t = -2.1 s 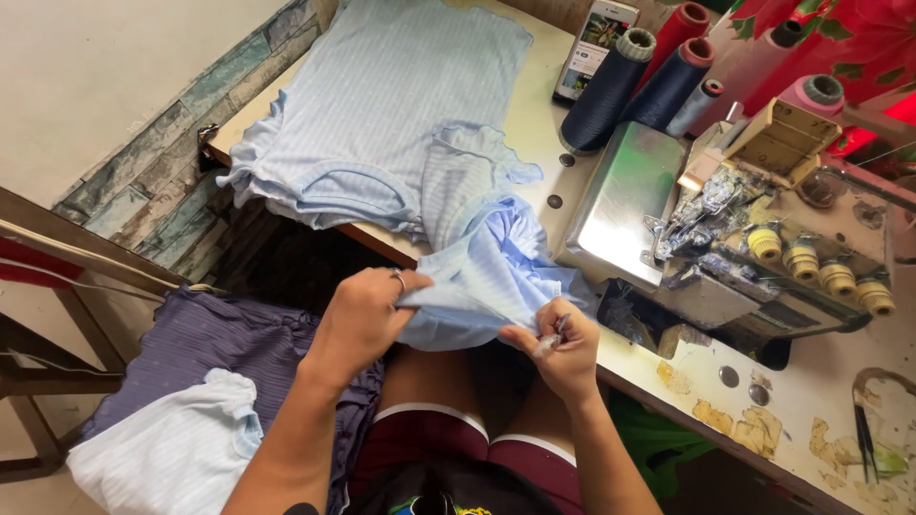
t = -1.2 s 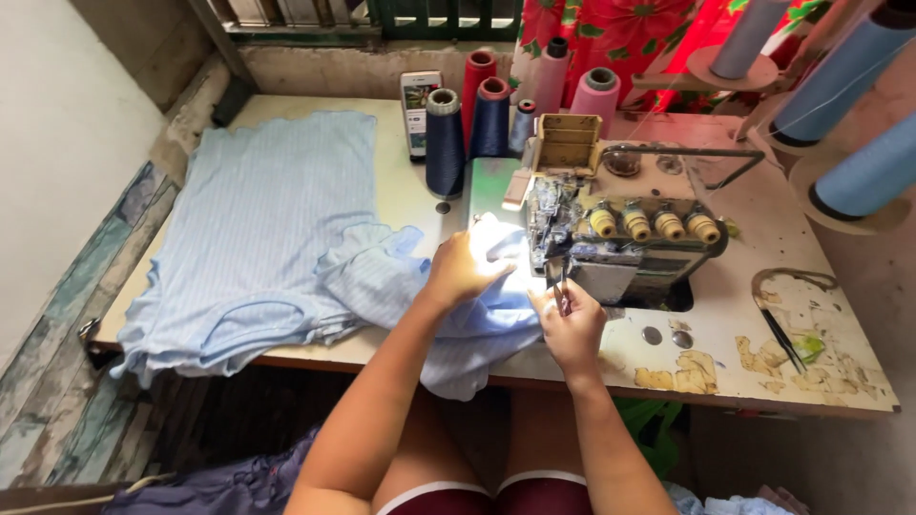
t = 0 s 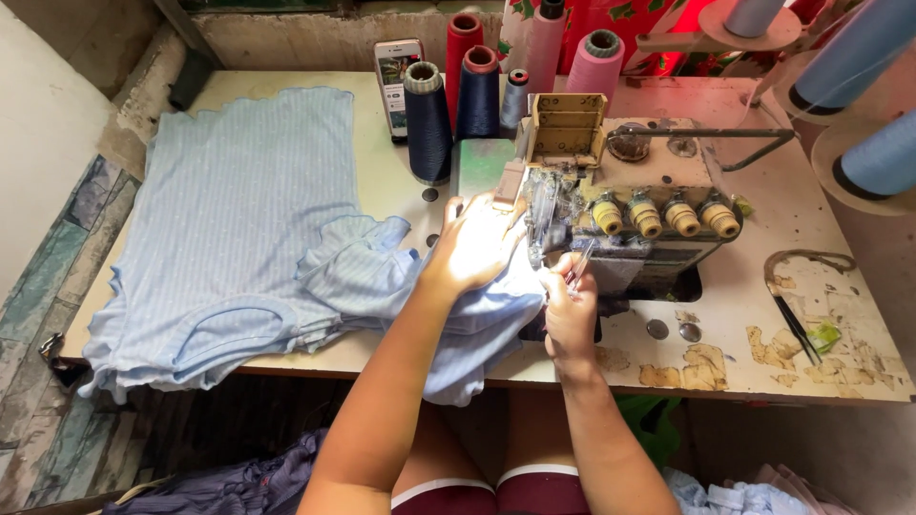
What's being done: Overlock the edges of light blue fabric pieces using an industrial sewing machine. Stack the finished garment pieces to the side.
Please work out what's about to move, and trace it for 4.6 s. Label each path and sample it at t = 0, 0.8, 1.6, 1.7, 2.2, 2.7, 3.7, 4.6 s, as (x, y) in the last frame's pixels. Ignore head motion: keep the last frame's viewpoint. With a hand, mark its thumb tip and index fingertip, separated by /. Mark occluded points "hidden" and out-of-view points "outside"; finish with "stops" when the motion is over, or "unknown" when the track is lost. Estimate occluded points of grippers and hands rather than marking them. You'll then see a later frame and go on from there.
light blue ribbed shirt: (426, 293) (436, 293) (451, 259) (439, 259) (425, 272) (425, 275) (422, 272) (419, 269)
small thread snips: (578, 273) (630, 338) (537, 331) (538, 332) (550, 331) (550, 327) (536, 321) (534, 313)
left hand: (518, 231)/(520, 217) (493, 281)/(483, 279) (432, 226)/(446, 207) (467, 271)/(488, 245) (486, 255)/(498, 250) (496, 249)/(498, 246) (527, 317)/(503, 298) (497, 302)/(470, 301)
right hand: (546, 272)/(557, 274) (573, 304)/(614, 295) (519, 304)/(519, 301) (522, 303)/(521, 300) (534, 302)/(538, 302) (532, 297)/(537, 299) (515, 304)/(517, 298) (509, 288)/(519, 285)

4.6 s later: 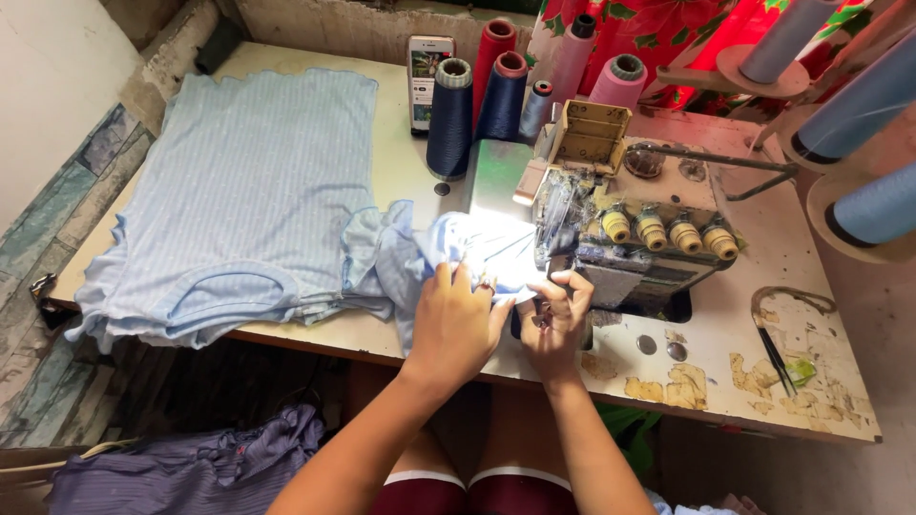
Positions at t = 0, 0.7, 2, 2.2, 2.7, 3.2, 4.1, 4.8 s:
light blue ribbed shirt: (437, 260) (446, 264) (452, 276) (452, 276) (450, 276) (450, 270) (447, 269) (434, 277)
left hand: (510, 301)/(483, 297) (482, 321)/(482, 315) (427, 332)/(453, 300) (427, 325)/(448, 308) (456, 325)/(460, 323) (490, 333)/(496, 331) (529, 311)/(520, 307) (527, 267)/(524, 254)
right hand: (520, 291)/(531, 289) (527, 289)/(537, 278) (524, 298)/(525, 292) (525, 294)/(525, 286) (525, 294)/(528, 282) (543, 296)/(535, 280) (537, 299)/(535, 288) (534, 289)/(543, 275)

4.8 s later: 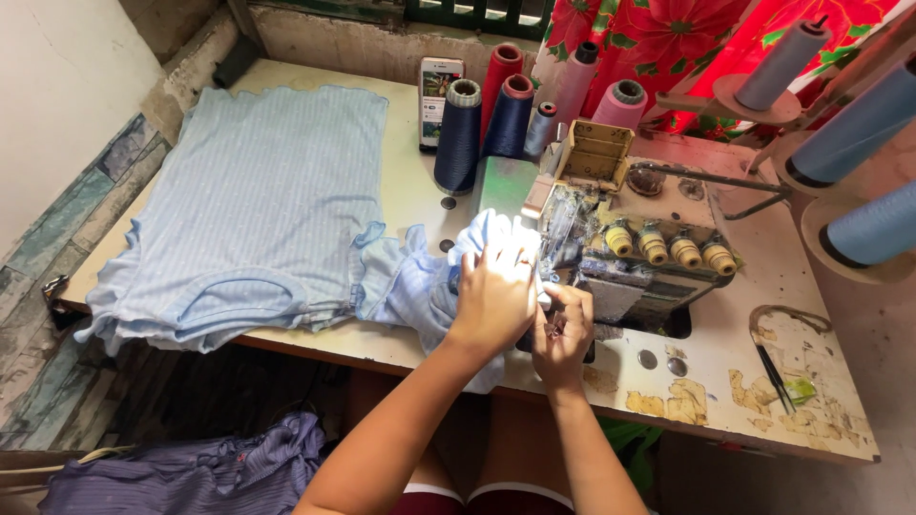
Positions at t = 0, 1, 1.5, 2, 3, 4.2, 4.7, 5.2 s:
light blue ribbed shirt: (441, 286) (464, 288) (462, 286) (463, 283) (487, 299) (372, 244) (335, 245) (230, 62)
small thread snips: (554, 323) hidden hidden hidden (573, 304) hidden hidden hidden
left hand: (532, 279)/(529, 266) (530, 242)/(522, 224) (526, 246)/(522, 223) (522, 246)/(518, 222) (488, 160)/(489, 142) outside outside (10, 136)/(30, 109)
right hand: (538, 301)/(547, 287) (567, 284)/(588, 273) (571, 269)/(583, 272) (573, 268)/(578, 285) (549, 247)/(526, 247) (725, 91)/(741, 94) unknown

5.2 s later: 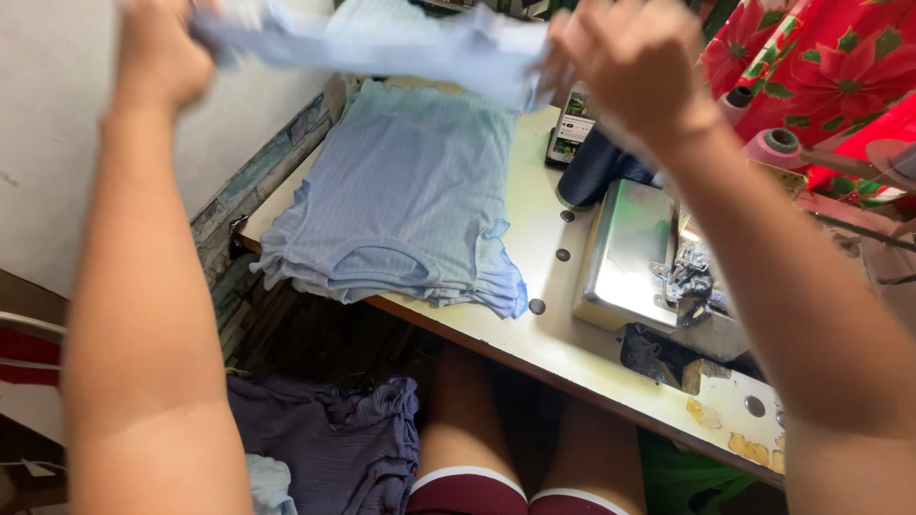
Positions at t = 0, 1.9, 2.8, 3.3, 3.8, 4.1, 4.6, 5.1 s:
light blue ribbed shirt: (394, 50) (412, 166) stops
light blue ribbed shirt: hidden outside outside outside (590, 400) (548, 322) (510, 266) (510, 282)
left hand: (222, 85)/(241, 66) (610, 426)/(621, 406) outside (673, 447)/(703, 471) (632, 359)/(633, 382) (578, 277)/(548, 288) (554, 339)/(535, 324) (576, 367)/(570, 378)

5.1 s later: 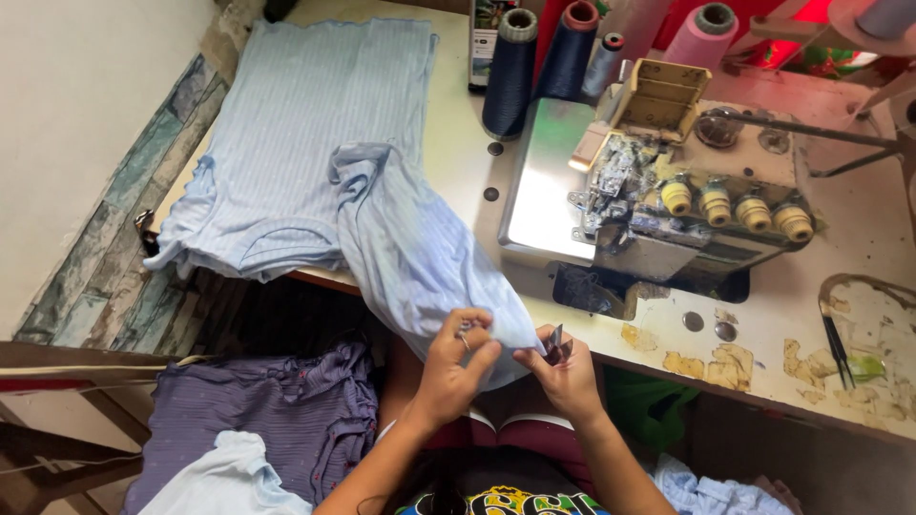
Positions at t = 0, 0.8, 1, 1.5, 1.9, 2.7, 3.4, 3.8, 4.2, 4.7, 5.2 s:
light blue ribbed shirt: (422, 257) (460, 245) (457, 233) (460, 218) (461, 209) (474, 212) (474, 236) (477, 235) (465, 228) (464, 223) (457, 215)
small thread snips: (555, 346) (590, 342) (629, 307) (590, 275) (590, 281) (590, 284) (587, 292) (583, 295) (583, 291) stops
left hand: (494, 343)/(491, 353) (569, 187)/(562, 178) (580, 185)/(570, 180) (598, 189)/(604, 172) (602, 173)/(598, 166) (527, 299)/(520, 291) (649, 330)/(672, 313) (658, 293)/(667, 269) (599, 224)/(570, 211) (591, 207)/(576, 168) (589, 226)/(582, 210)
right hand: (515, 350)/(522, 350) (569, 328)/(570, 342) (613, 284)/(610, 271) (594, 256)/(591, 230) (592, 258)/(591, 233) (593, 271)/(589, 240) (575, 275)/(582, 243) (584, 274)/(579, 245) (585, 271)/(587, 243) (597, 274)/(587, 245) (593, 270)/(588, 244)

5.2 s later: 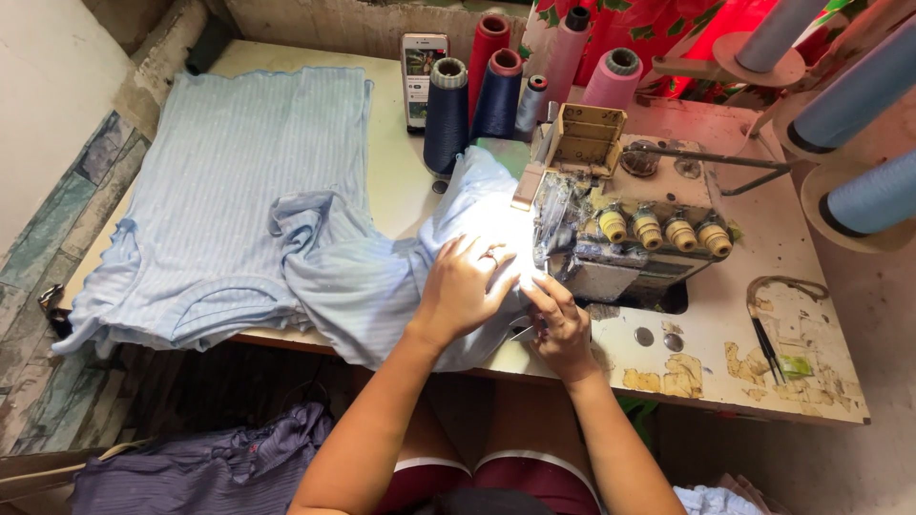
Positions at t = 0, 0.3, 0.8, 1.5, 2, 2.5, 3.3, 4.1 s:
light blue ribbed shirt: (394, 272) (400, 269) (413, 268) (412, 267) (430, 262) (426, 261) (429, 289) (435, 287)
small thread snips: (525, 328) (528, 327) (542, 334) (545, 332) (532, 340) (528, 342) (527, 341) (535, 337)
left hand: (520, 273)/(512, 257) (522, 270)/(513, 248) (501, 310)/(500, 306) (518, 274)/(511, 254) (427, 252)/(423, 253) (393, 240)/(395, 255) (404, 308)/(402, 284) (431, 303)/(417, 295)
right hand: (531, 310)/(523, 286) (529, 307)/(525, 285) (527, 315)/(528, 289) (531, 316)/(518, 305) (518, 322)/(513, 309) (512, 321)/(514, 317) (510, 328)/(509, 311) (527, 322)/(524, 309)

